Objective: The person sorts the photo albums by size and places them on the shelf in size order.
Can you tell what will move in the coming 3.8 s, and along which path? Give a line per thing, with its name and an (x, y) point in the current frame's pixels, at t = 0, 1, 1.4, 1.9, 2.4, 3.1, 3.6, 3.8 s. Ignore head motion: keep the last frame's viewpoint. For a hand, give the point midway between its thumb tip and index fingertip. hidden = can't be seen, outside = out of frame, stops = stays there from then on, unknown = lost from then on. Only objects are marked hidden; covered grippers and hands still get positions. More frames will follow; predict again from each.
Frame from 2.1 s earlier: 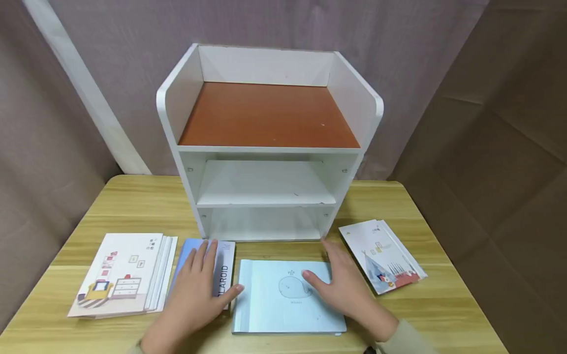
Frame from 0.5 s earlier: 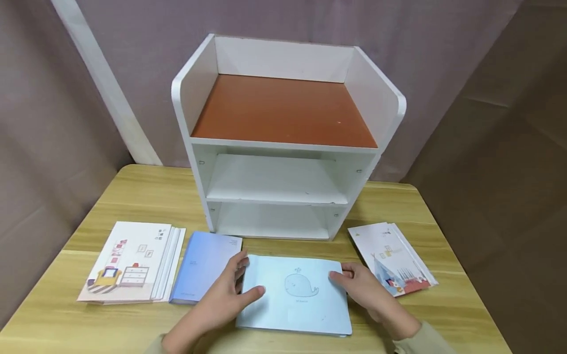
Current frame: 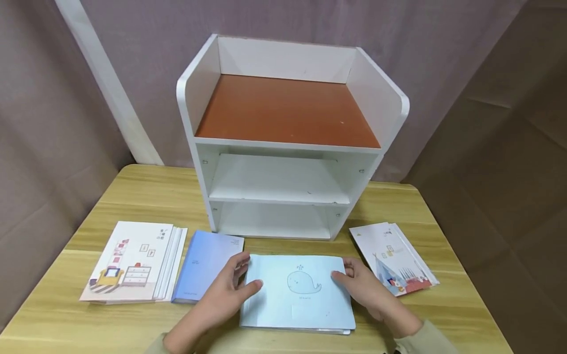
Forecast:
light blue whale photo album: (297, 292) (304, 278) (297, 263) (286, 246) (287, 205) (294, 173) (297, 150) (295, 136)
left hand: (266, 265) (260, 257) (268, 261) (250, 242) (237, 202) (246, 195) (248, 170) (244, 153)
right hand: (344, 265) (346, 251) (350, 234) (343, 231) (341, 230) (350, 208) (358, 190) (361, 175)

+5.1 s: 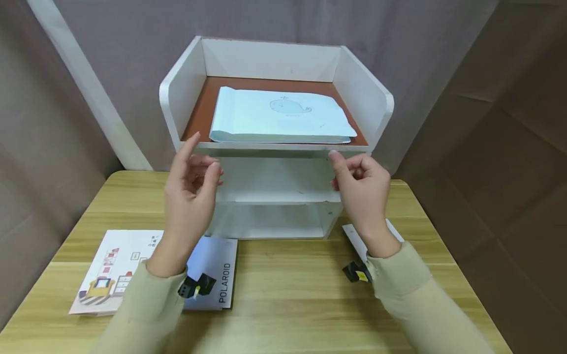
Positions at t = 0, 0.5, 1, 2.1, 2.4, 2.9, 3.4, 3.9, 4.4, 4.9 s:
white photo album with tent illustration: (370, 246) (370, 246) (370, 246) (378, 255) (374, 261) (374, 261) (378, 261) (377, 269) (340, 268) (318, 253)
left hand: (221, 152) (227, 221) (274, 250) (364, 273) (372, 273) (368, 273) (364, 277) (358, 278) (325, 274) (305, 261)
right hand: (344, 166) (311, 224) (342, 245) (404, 246) (400, 253) (400, 255) (397, 255) (396, 260) (361, 257) (342, 247)

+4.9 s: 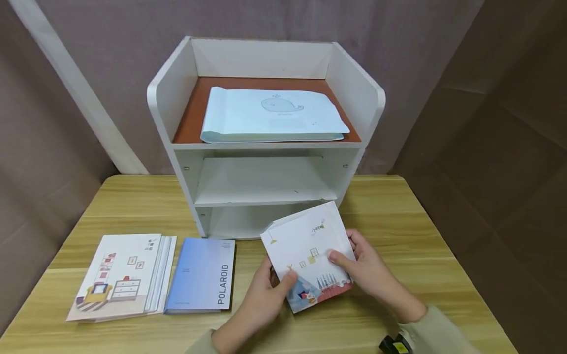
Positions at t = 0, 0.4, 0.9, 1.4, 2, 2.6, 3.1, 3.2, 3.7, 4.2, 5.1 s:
white photo album with tent illustration: (308, 256) (299, 251) (290, 247) (278, 243) (273, 231) (277, 211) (269, 196) (267, 194) (249, 193) (238, 188) (234, 177)
left hand: (303, 261) (299, 256) (288, 249) (274, 240) (265, 227) (266, 223) (259, 221) (256, 221) (234, 213) (225, 210) (226, 204)
right hand: (340, 245) (332, 239) (321, 237) (312, 235) (305, 250) (309, 230) (302, 216) (299, 215) (292, 224) (281, 218) (275, 208)

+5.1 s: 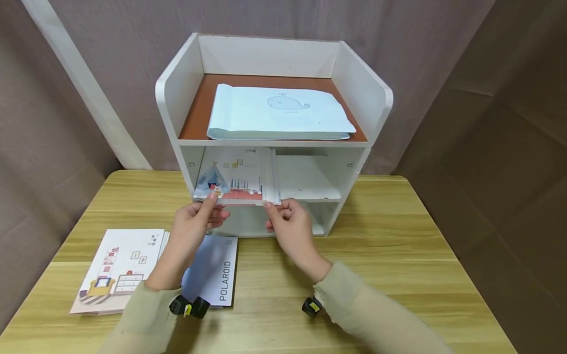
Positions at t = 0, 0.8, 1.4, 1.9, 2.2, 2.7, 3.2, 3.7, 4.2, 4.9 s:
white photo album with yellow armchair illustration: (120, 270) (120, 270) (120, 270) (131, 268) (131, 267) (131, 268) (132, 263) (140, 257) (191, 254) (264, 237)
left hand: (230, 201) (187, 222) (135, 233) (120, 249) (129, 254) (125, 253) (140, 256) (145, 246) (188, 252) (253, 255)
right hand: (278, 206) (219, 240) (162, 252) (159, 257) (163, 257) (164, 262) (170, 252) (180, 247) (235, 245) (298, 235)

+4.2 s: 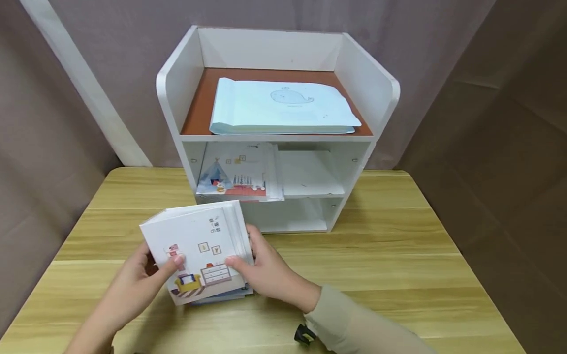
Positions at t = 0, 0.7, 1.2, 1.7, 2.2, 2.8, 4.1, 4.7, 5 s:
white photo album with yellow armchair illustration: (198, 252) (269, 234) (294, 221) (298, 210) (299, 207) (298, 198) (307, 184) (306, 172) (304, 170)
left hand: (192, 249) (257, 252) (281, 241) (288, 229) (293, 229) (293, 217) (300, 207) (302, 199) (301, 196)
right hand: (239, 242) (302, 231) (326, 219) (330, 208) (332, 205) (331, 206) (335, 211) (335, 201) (336, 198)

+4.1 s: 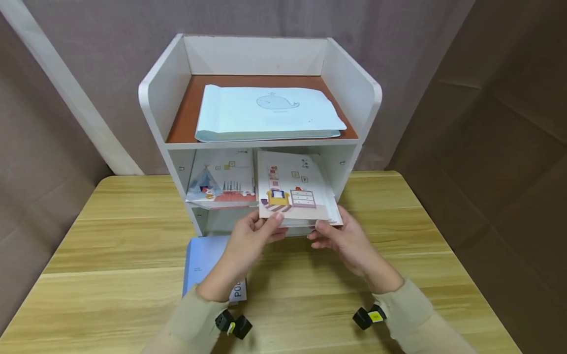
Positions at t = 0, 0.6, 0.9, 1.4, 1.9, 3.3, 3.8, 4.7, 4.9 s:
white photo album with yellow armchair illustration: (297, 188) (295, 176) stops
blue Polaroid photo album: (208, 266) (208, 266) (208, 266) (208, 266) (208, 266) (215, 273) (222, 278) (244, 258) (245, 256)
left hand: (289, 210) (292, 202) (291, 199) (285, 208) (258, 241) (208, 257) (210, 262) (233, 244) (235, 241)
right hand: (325, 213) (325, 203) (326, 201) (322, 209) (298, 232) (257, 255) (258, 257) (268, 262) (268, 262)

